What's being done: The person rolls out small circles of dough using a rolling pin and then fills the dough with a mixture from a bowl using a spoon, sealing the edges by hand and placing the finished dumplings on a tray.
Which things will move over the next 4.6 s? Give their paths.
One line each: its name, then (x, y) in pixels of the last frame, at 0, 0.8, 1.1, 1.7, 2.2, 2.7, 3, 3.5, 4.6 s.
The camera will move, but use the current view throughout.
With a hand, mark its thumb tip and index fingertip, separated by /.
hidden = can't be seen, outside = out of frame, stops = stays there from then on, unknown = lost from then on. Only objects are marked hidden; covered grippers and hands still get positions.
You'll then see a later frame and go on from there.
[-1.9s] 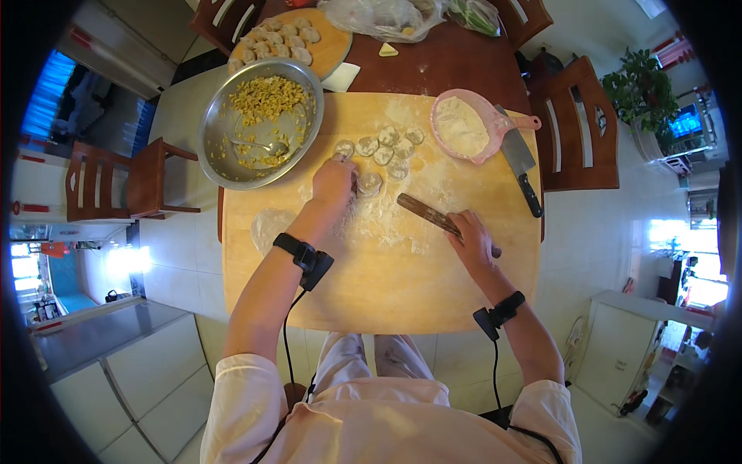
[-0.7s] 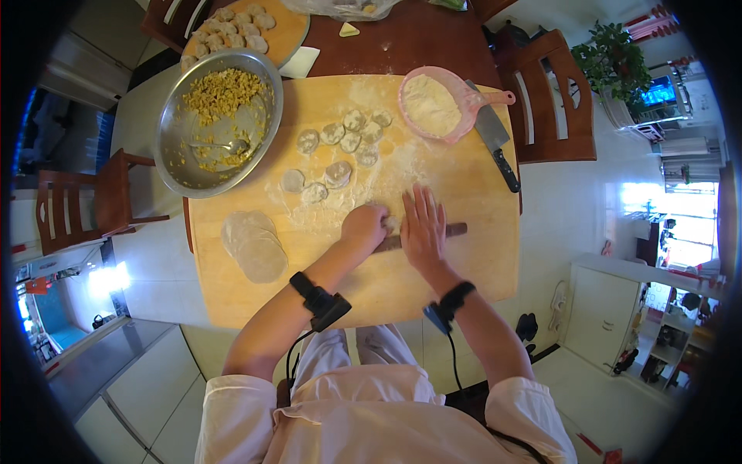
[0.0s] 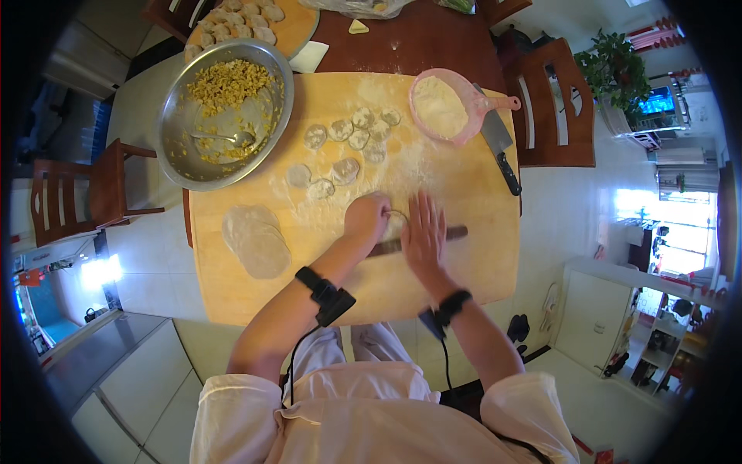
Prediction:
wooden rolling pin: (417, 241) (416, 222) (411, 258) (411, 239) (410, 240) (409, 238) (411, 257) (410, 256) (409, 270)
dumpling dough round: (394, 223) (388, 220) (382, 234) (380, 226) (375, 225) (376, 226) (373, 236) (374, 234) (352, 236)
left hand: (385, 216)/(383, 212) (379, 220)/(379, 214) (370, 229)/(371, 225) (369, 231)/(368, 224) (360, 235)/(361, 230) (368, 231)/(367, 221) (359, 218)/(361, 215) (363, 215)/(364, 215) (337, 222)/(338, 219)
right hand: (405, 224)/(414, 195) (398, 192)/(409, 165) (406, 244)/(414, 216) (398, 217)/(406, 190) (398, 217)/(406, 190) (396, 215)/(403, 188) (401, 246)/(408, 219) (400, 245)/(406, 217) (398, 266)/(402, 239)

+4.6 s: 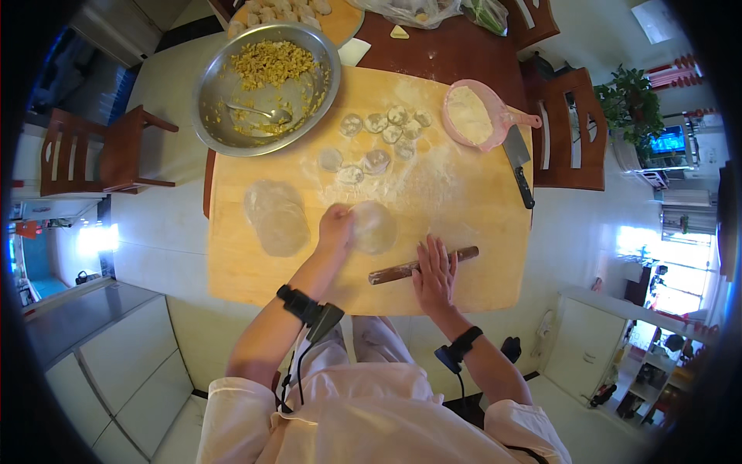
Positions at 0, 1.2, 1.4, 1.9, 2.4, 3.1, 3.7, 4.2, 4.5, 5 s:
wooden rolling pin: (424, 266) (453, 183) stops
dumpling dough round: (371, 227) (347, 216) (351, 227) (199, 163) (198, 63) (271, 37) (280, 49) (275, 44) (276, 49) (281, 34)
metal spoon: (265, 114) (265, 114) (265, 114) (265, 114) (259, 125) (340, 111) (314, 112) (303, 108) (274, 93) (268, 87)
left hand: (358, 212)/(359, 209) (330, 252)/(333, 235) (262, 262)/(270, 237) (186, 122)/(215, 132) (197, 43)/(216, 48) (276, 19)/(291, 32) (286, 30)/(300, 44) (282, 27)/(295, 42) (283, 31)/(295, 48) (289, 16)/(301, 31)
right hand: (413, 261)/(420, 236) (370, 198)/(361, 189) (369, 210)/(373, 197) (215, 146)/(225, 136) (263, 123)/(266, 121) (336, 106)/(332, 115) (303, 118)/(306, 121) (283, 120)/(294, 118) (261, 101)/(270, 98) (256, 95)/(263, 93)

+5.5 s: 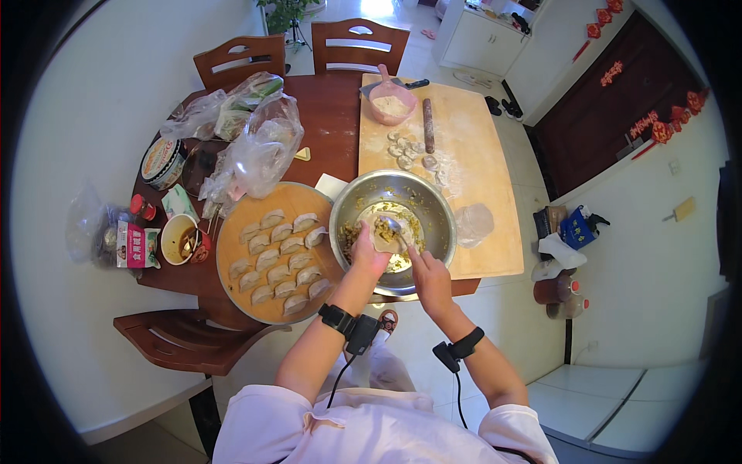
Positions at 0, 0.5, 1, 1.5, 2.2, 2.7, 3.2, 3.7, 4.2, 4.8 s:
dumpling dough round: (386, 231) (363, 240) (330, 246) (315, 247) (328, 244) (392, 236) (392, 236) (392, 232) (365, 236) (392, 242)
metal spoon: (400, 233) (403, 235) (387, 267) (419, 258) (393, 275) (409, 240) (411, 237) (409, 239) (423, 243) (407, 266)
left hand: (360, 220)/(380, 213) (341, 227)/(360, 220) (308, 236)/(326, 229) (294, 237)/(311, 228) (307, 238)/(322, 228) (371, 222)/(389, 217) (372, 218)/(387, 215) (371, 215)/(390, 212) (348, 221)/(367, 216) (376, 223)/(396, 223)
right hand: (416, 267)/(410, 247) (421, 264)/(415, 248) (402, 274)/(398, 271) (429, 271)/(427, 263) (413, 281)/(403, 277) (428, 276)/(421, 256) (433, 271)/(427, 250) (434, 273)/(426, 252) (446, 278)/(441, 259) (423, 269)/(413, 256)

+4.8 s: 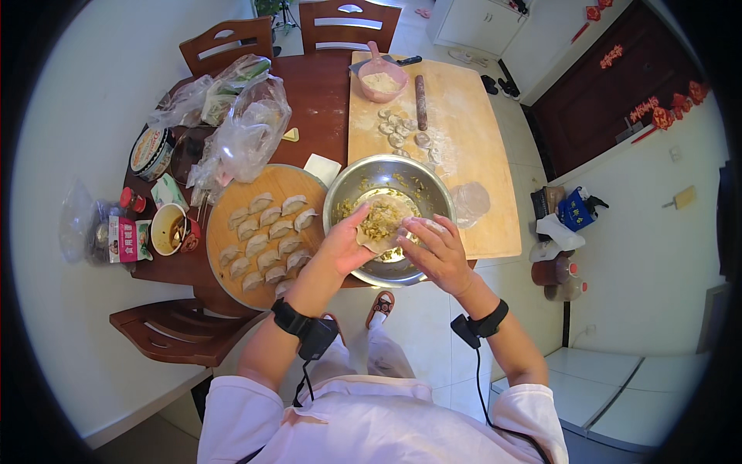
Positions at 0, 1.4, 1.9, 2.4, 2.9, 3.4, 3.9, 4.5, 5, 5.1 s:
dumpling dough round: (381, 224) (390, 226) (403, 232) (398, 239) (387, 240) (414, 253) (413, 271) (420, 259) (406, 251) (409, 251)
left hand: (364, 203)/(386, 203) (411, 239)/(410, 204) (408, 237)/(417, 200) (417, 251)/(422, 219) (416, 256)/(423, 224) (439, 270)/(435, 212) (438, 277)/(444, 238) (424, 238)/(425, 225) (401, 229)/(408, 228) (404, 229)/(407, 228)
right hand: (414, 252)/(402, 239) (412, 226)/(415, 203) (441, 249)/(444, 188) (434, 240)/(420, 187) (423, 236)/(407, 187) (465, 228)/(428, 192) (453, 248)/(427, 205) (431, 225)/(412, 205) (409, 227)/(396, 220) (409, 224)/(394, 220)

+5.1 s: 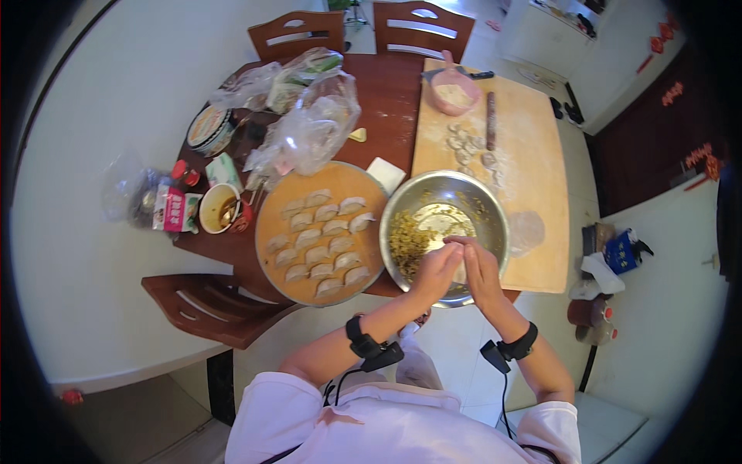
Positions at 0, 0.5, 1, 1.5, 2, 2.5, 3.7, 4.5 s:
dumpling dough round: (459, 271) (430, 263) (387, 248) (366, 248) (338, 254) (338, 259) (271, 225) (271, 225)
left hand: (460, 251)/(463, 250) (429, 249)/(429, 248) (375, 247)/(373, 219) (337, 253)/(338, 221) (306, 252)/(303, 220) (320, 245)/(334, 234) (264, 228)/(266, 225) (486, 224)/(489, 223)
right hand: (467, 247)/(452, 240) (429, 244)/(413, 237) (375, 260)/(373, 227) (363, 258)/(356, 239) (330, 268)/(326, 248) (316, 247)/(314, 234) (543, 225)/(539, 221) (529, 230)/(528, 229)

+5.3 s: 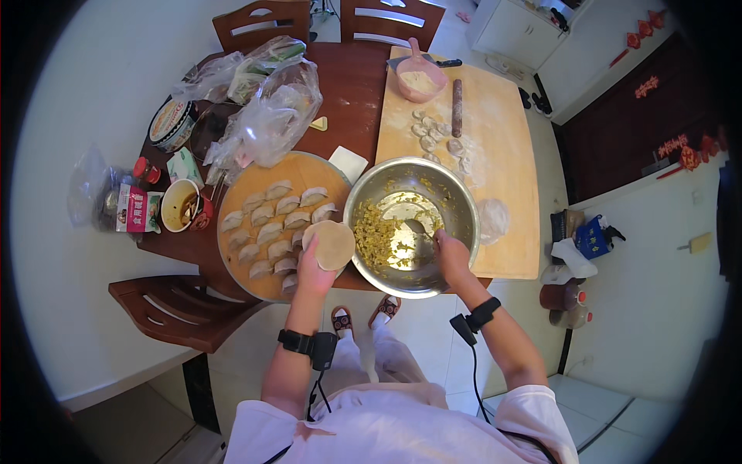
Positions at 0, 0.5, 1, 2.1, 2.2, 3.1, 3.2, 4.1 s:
metal spoon: (425, 232) (391, 249) (401, 241) (399, 223) (413, 222) (417, 235) (412, 232) (432, 251)
dumpling dough round: (329, 245) (337, 246) (339, 221) (385, 222) (379, 222) (376, 227) (393, 227) (391, 235)
left hand: (314, 234)/(327, 225) (320, 239)/(335, 228) (323, 213)/(336, 205) (364, 210)/(378, 200) (359, 210)/(373, 201) (356, 210)/(376, 205) (371, 210)/(390, 205) (370, 214)/(392, 209)
right hand: (434, 242)/(435, 240) (390, 251)/(389, 253) (411, 237)/(407, 238) (420, 253)/(417, 232) (425, 253)/(421, 233) (431, 260)/(427, 244) (431, 266)/(428, 245) (442, 260)/(440, 241)

